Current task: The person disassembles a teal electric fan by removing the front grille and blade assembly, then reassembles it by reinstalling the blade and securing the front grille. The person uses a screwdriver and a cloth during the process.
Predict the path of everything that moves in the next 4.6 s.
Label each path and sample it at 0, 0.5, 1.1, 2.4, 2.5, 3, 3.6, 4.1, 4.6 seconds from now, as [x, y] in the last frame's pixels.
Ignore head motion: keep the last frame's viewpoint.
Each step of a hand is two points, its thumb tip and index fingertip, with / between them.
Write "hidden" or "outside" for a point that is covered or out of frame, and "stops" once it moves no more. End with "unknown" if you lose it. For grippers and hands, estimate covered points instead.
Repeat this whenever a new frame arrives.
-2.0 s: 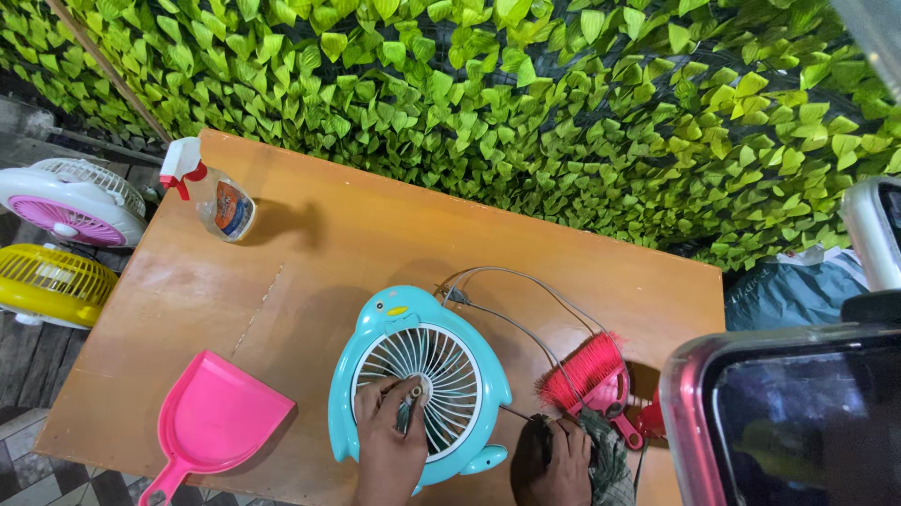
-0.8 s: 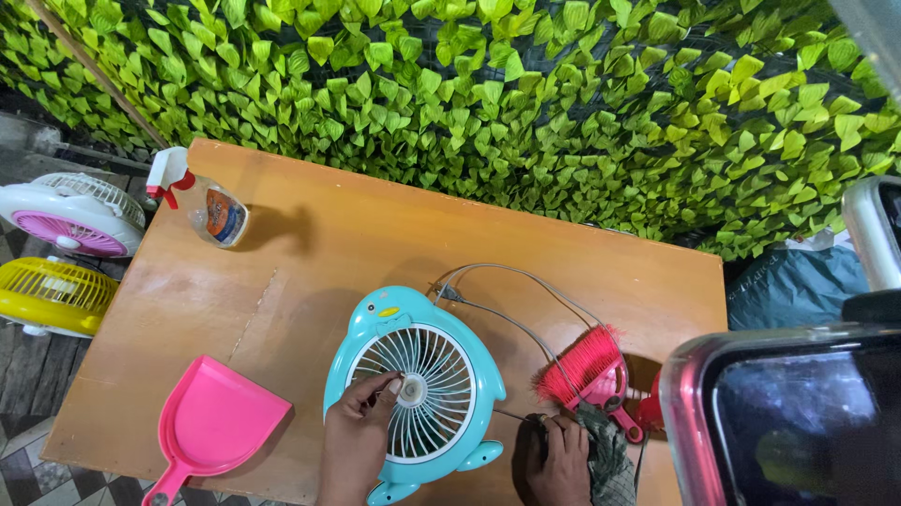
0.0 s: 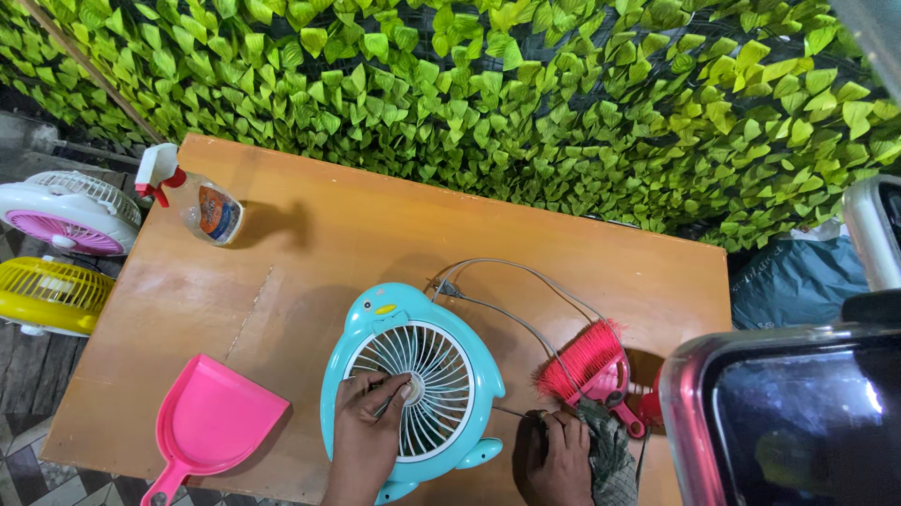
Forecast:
yellow and black screwdriver: [521, 415] [521, 415] [521, 415] [521, 415] [521, 415] [521, 415] [521, 415] [528, 422] [592, 389]
right hand: [535, 436]/[547, 413] [528, 436]/[546, 413] [528, 436]/[545, 412] [529, 433]/[546, 411] [530, 432]/[546, 411] [527, 437]/[545, 411] [527, 435]/[545, 412] [545, 432]/[551, 412] [583, 392]/[586, 374]

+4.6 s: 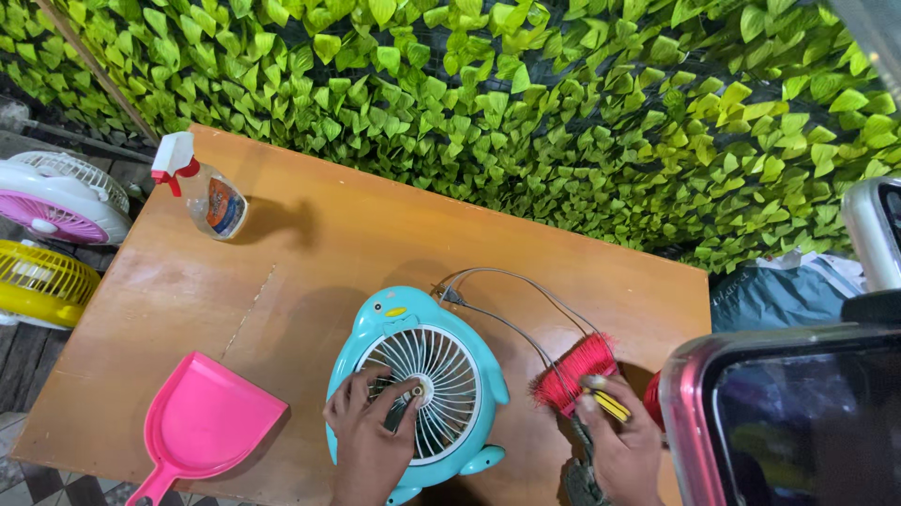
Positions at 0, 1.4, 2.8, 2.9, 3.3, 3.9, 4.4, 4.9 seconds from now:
yellow and black screwdriver: [597, 398] [436, 374] hidden hidden hidden hidden hidden hidden
right hand: [585, 402]/[588, 385] [430, 384]/[435, 366] [421, 426]/[431, 403] [409, 419]/[432, 394] [427, 420]/[421, 394] [426, 421]/[436, 400] [426, 412]/[421, 386] [422, 412]/[432, 387]

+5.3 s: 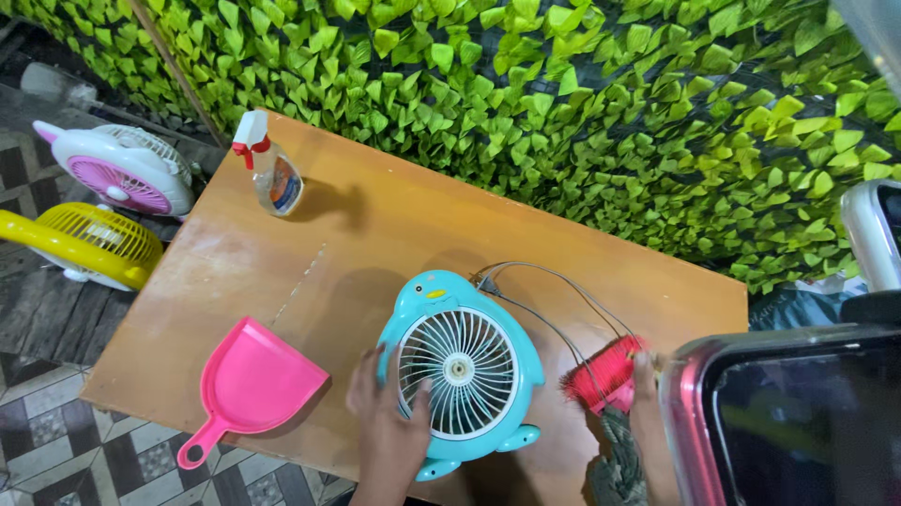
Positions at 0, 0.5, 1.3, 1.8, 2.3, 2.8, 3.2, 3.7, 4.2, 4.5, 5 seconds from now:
teal penguin-shaped fan: [459, 372] [454, 374] [461, 365] [461, 365] [461, 365] [446, 380] [465, 413] [454, 456] [453, 419] [450, 387] [434, 390]
yellow and black screwdriver: hidden [551, 419] [565, 398] stops
gray-green cloth: [618, 460] [618, 460] [618, 460] [618, 460] [618, 460] [618, 460] [618, 460] [618, 460] [618, 460] [618, 460] [629, 431]
left hand: [425, 389]/[393, 349] [383, 411]/[377, 395] [392, 444]/[383, 411] [398, 445]/[390, 405] [395, 443]/[388, 407] [391, 448]/[382, 411] outside/[347, 484] outside/[286, 503] [347, 482]/[334, 439] [382, 373]/[372, 351] [360, 358]/[360, 341]
right hand: [638, 362]/[646, 363] [552, 430]/[570, 426] [540, 470]/[552, 447] [541, 462]/[554, 443] [533, 447]/[548, 430] [513, 424]/[521, 408] [482, 475]/[519, 449] outside [534, 426]/[553, 392] [526, 385]/[537, 363] [617, 455]/[646, 442]

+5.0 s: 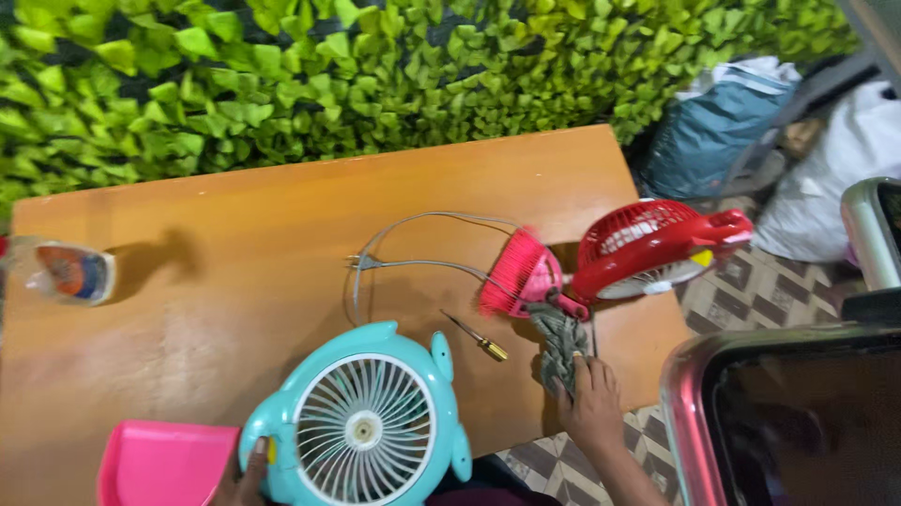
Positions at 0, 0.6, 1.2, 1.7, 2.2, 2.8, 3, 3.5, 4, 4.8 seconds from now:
teal penguin-shaped fan: [362, 422] [383, 415] [383, 443] [407, 436] [392, 447] [403, 431] [405, 432] [395, 428] [390, 441] [305, 469]
yellow and black screwdriver: [479, 340] [479, 340] [479, 340] [479, 340] [479, 340] [479, 340] [479, 340] [479, 340] [479, 340] [445, 353]
gray-green cloth: [559, 351] [270, 422] [567, 443] outside [298, 374] outside [505, 486] [497, 499] [537, 436] [558, 401]
left hand: [253, 449]/[243, 431] [282, 484]/[298, 468] [285, 485]/[305, 475] [310, 474]/[340, 501] [301, 479]/[326, 503] [303, 472]/[337, 492] [302, 480]/[343, 491] [287, 476]/[321, 478] [285, 480]/[299, 475] [168, 483]/[169, 501]
right hand: [559, 381]/[578, 353] outside/[273, 458] [575, 450]/[573, 419] outside [369, 388]/[342, 352] [529, 503]/[537, 476] [548, 474]/[506, 460] [518, 447]/[498, 447] [561, 436]/[572, 445] [432, 374]/[431, 345]

